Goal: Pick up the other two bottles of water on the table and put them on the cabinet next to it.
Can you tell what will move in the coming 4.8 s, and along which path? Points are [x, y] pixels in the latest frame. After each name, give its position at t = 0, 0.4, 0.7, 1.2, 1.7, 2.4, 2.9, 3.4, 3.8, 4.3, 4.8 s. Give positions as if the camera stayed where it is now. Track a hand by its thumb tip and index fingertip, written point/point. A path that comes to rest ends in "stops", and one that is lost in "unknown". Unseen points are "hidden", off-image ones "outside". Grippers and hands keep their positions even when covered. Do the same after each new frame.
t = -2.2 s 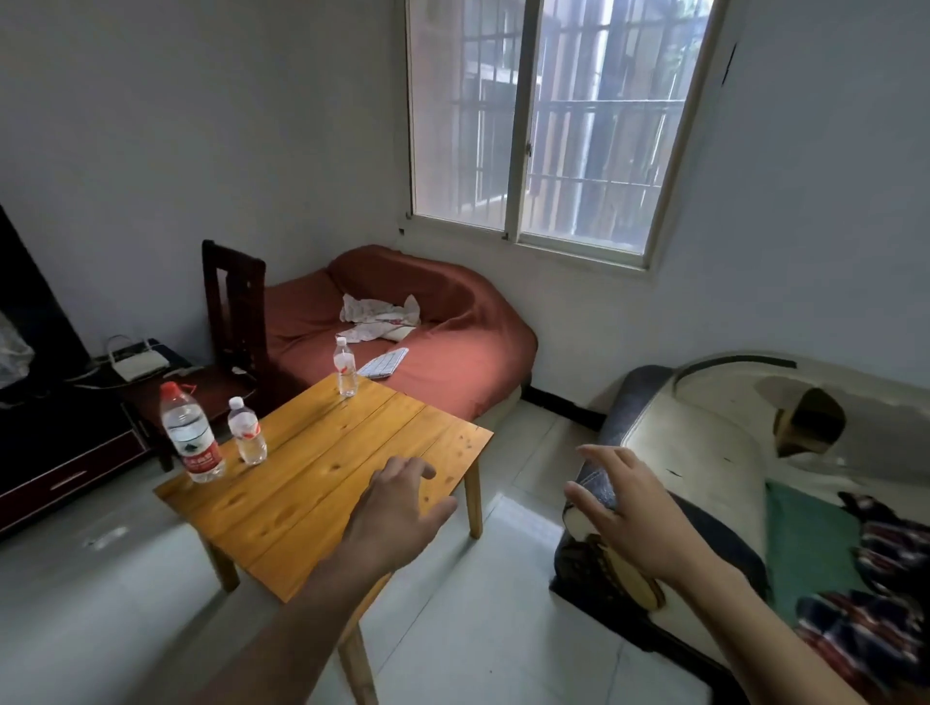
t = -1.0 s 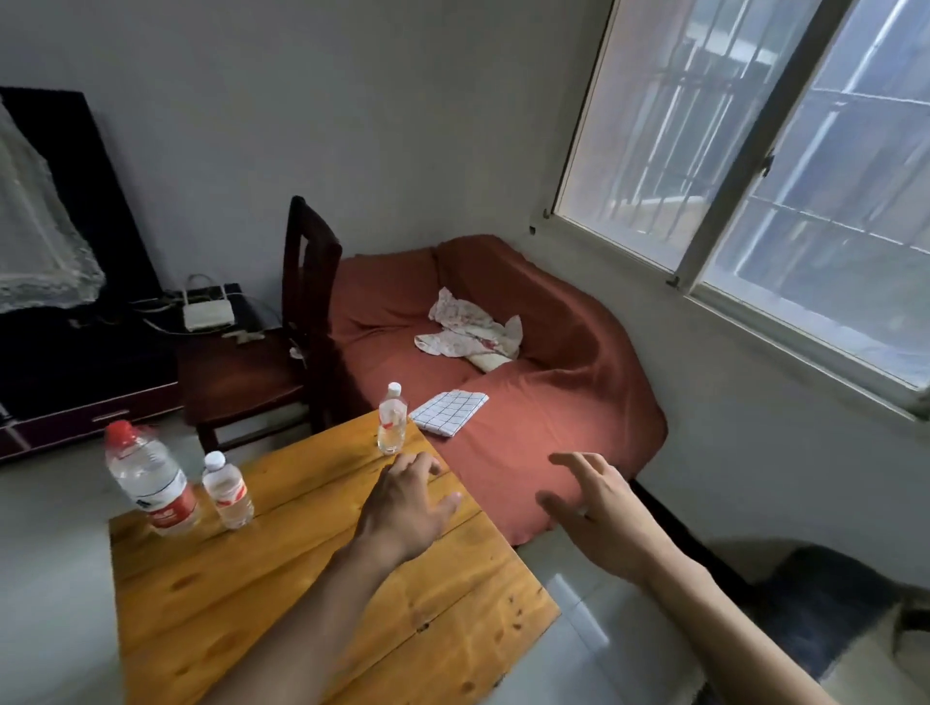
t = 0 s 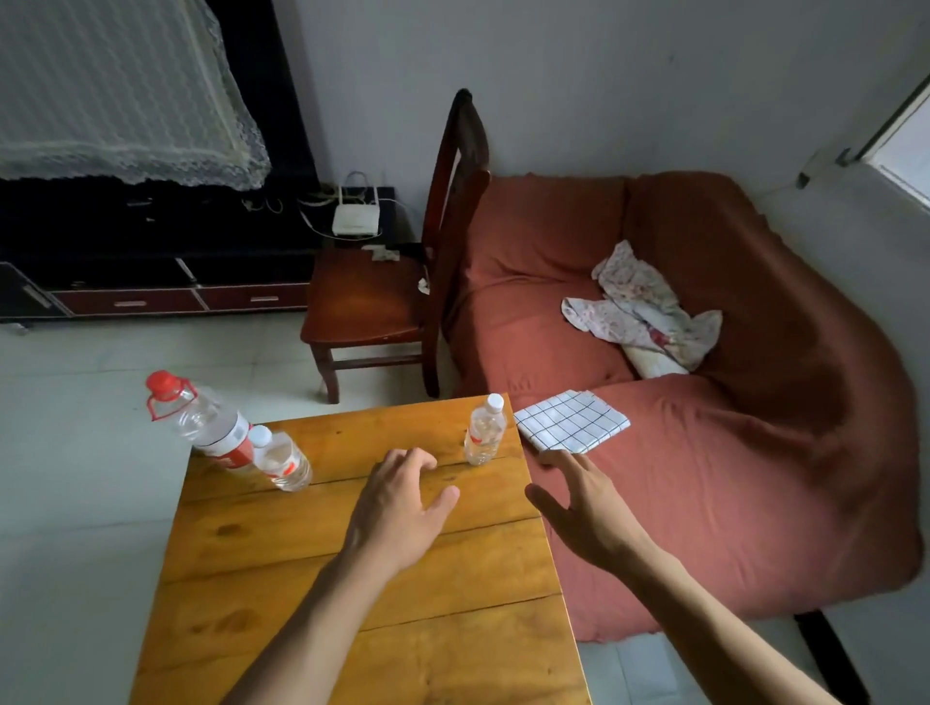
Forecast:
small clear water bottle with white cap and red label: [485, 430] [485, 430] [485, 430] [483, 430] [487, 458] [461, 517] [389, 530] [364, 518] [352, 508] [364, 509] [368, 512]
left hand: [454, 479]/[437, 458] [433, 483]/[418, 467] [422, 486]/[410, 474] [420, 484]/[407, 473] [425, 495]/[413, 484] [387, 529]/[372, 514] [267, 522]/[259, 506] [247, 526]/[238, 508] [247, 509]/[238, 491] [264, 496]/[243, 475] [284, 469]/[254, 435]
right hand: [528, 486]/[539, 453] [500, 460]/[511, 431] [484, 430]/[497, 394] [478, 422]/[489, 404] [498, 467]/[495, 444] [467, 522]/[461, 503] [372, 533]/[372, 512] [340, 520]/[341, 497] [324, 500]/[332, 480] [328, 512]/[350, 472] [322, 510]/[352, 469]

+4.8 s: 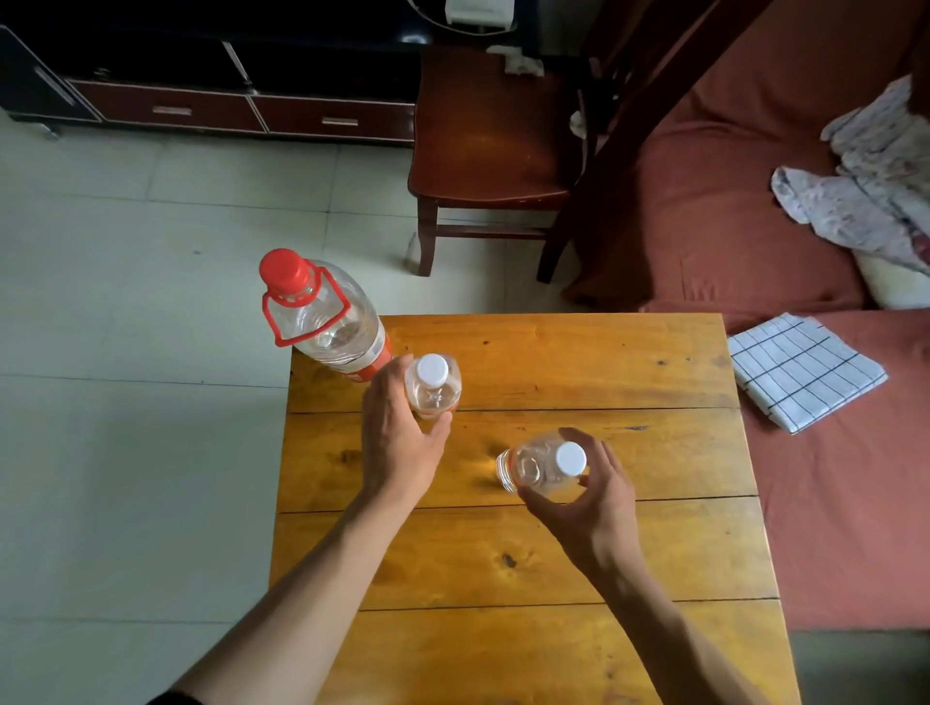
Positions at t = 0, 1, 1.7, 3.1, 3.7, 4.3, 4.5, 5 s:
small clear water bottle with white cap and red label: [433, 385] [443, 467] [454, 473] hidden hidden hidden hidden hidden
left hand: [451, 411]/[407, 355] [465, 497]/[433, 444] [475, 507]/[438, 456] unknown
right hand: [519, 489]/[558, 430] [524, 508]/[560, 453] [524, 494]/[562, 453] unknown

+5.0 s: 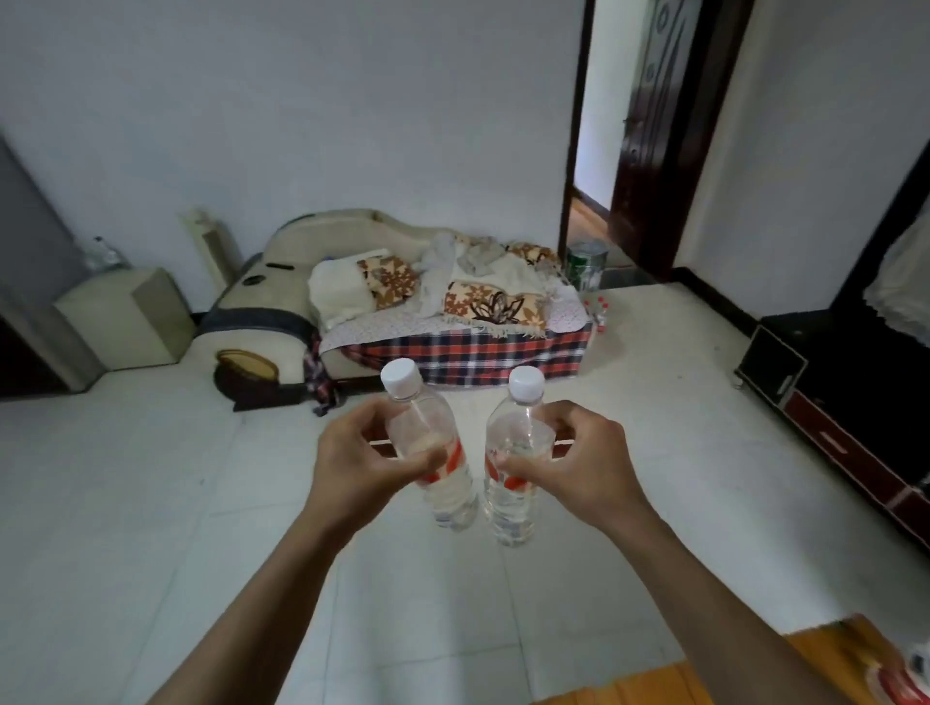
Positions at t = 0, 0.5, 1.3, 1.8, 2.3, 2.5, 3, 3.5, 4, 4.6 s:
small clear water bottle with white cap and red label: [517, 456] [330, 432] [178, 425] [272, 341] [203, 301] [149, 283] [100, 260] [97, 220] [39, 213] [29, 209]
small clear water bottle with white cap and red label: [432, 448] [211, 463] [35, 507] [137, 366] [94, 334] [33, 315] [18, 293] [22, 245] outside outside
left hand: [446, 458]/[418, 422] [239, 460]/[200, 426] [64, 495]/[4, 477] [153, 356]/[102, 354] [110, 328]/[70, 319] [49, 305]/[14, 302] [33, 288]/[1, 280] [34, 243]/[2, 235] outside outside
right hand: [498, 463]/[530, 429] [304, 438]/[341, 400] [150, 432]/[184, 392] [252, 343]/[268, 316] [186, 302]/[205, 284] [133, 287]/[149, 267] [83, 259]/[107, 248] [84, 219]/[98, 209] [26, 212]/[41, 202] [17, 208]/[33, 202]

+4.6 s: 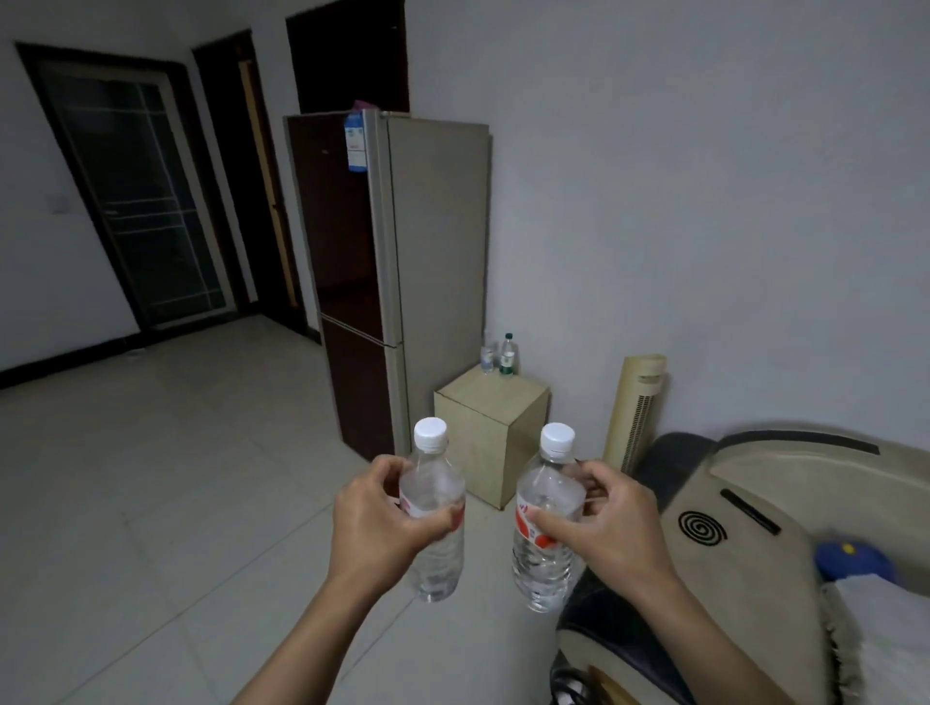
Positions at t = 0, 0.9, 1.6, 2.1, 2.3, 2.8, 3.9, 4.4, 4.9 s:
small clear water bottle with white cap and red label: [548, 519] [508, 323] [534, 300] [545, 281] [542, 271] [544, 264] [537, 297] [531, 328] [527, 340]
small clear water bottle with white cap and red label: [433, 510] [453, 324] [495, 293] [508, 275] [506, 272] [514, 272] [508, 302] [502, 328] [499, 351]
left hand: [458, 517]/[424, 481] [465, 325]/[451, 312] [504, 297]/[494, 287] [516, 276]/[506, 268] [513, 275]/[503, 269] [520, 276]/[514, 268] [517, 308]/[505, 301] [510, 332]/[497, 326] [506, 357]/[495, 350]
right hand: [528, 520]/[556, 481] [498, 319]/[516, 310] [526, 299]/[540, 292] [539, 280]/[550, 274] [535, 269]/[547, 266] [539, 263]/[550, 259] [532, 297]/[537, 294] [528, 328]/[533, 324] [523, 343]/[528, 337]

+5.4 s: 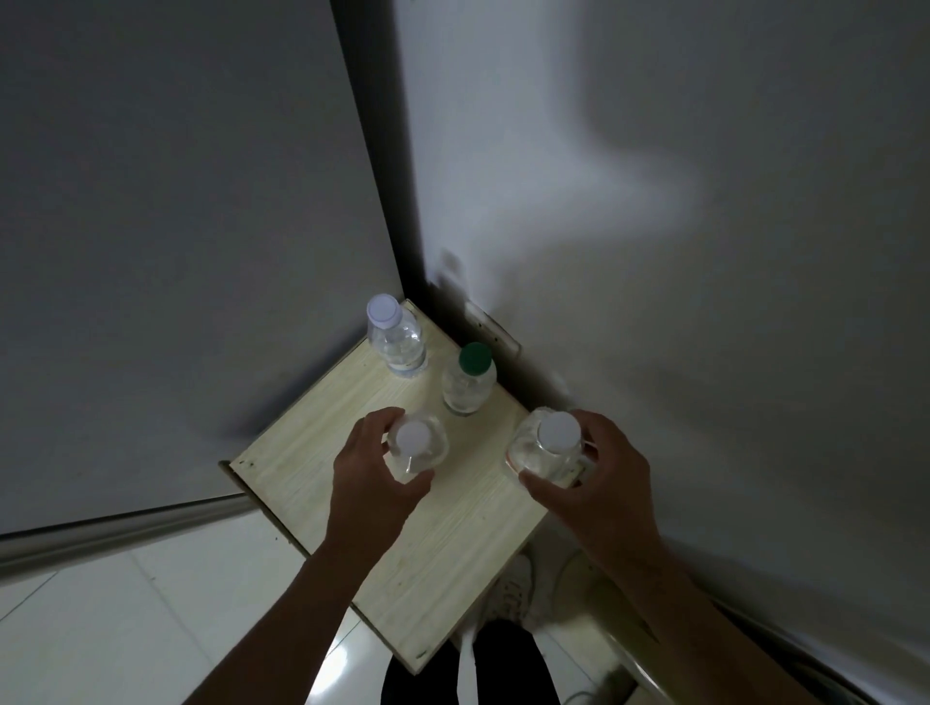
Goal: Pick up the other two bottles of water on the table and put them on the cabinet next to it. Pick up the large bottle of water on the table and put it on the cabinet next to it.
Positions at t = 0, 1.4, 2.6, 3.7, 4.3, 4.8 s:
left hand: [435, 479]/[403, 417] [425, 463]/[371, 392] outside/[755, 168] unknown
right hand: [517, 482]/[555, 422] [591, 395]/[589, 394] unknown

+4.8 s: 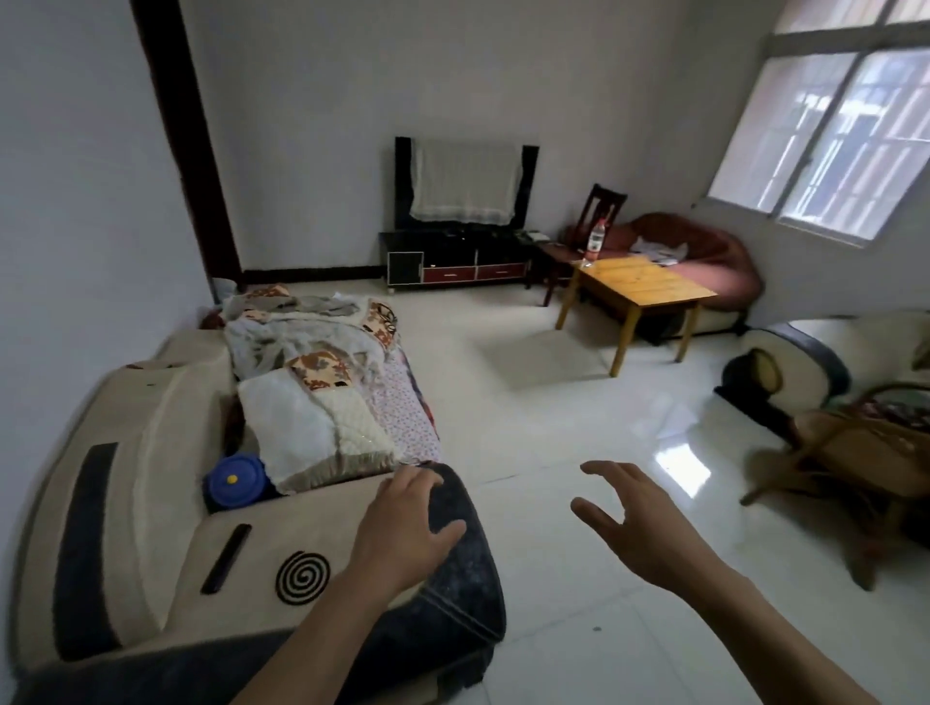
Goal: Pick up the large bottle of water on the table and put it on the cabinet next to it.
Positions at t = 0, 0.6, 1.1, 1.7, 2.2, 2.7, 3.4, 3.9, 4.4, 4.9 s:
left hand: [467, 515]/[444, 474] [680, 558]/[647, 508] [807, 570]/[751, 511] [799, 410]/[762, 397] [732, 363]/[710, 355] [752, 308]/[730, 303] [700, 255]/[688, 254] [675, 250]/[663, 246] [645, 228]/[635, 224] [613, 214]/[604, 210]
right hand: [574, 501]/[580, 463] [835, 602]/[839, 558] outside outside [834, 374]/[843, 360] [824, 317]/[828, 309] [747, 253]/[752, 248] [717, 250]/[721, 247] [684, 226]/[685, 225] [642, 211]/[645, 210]

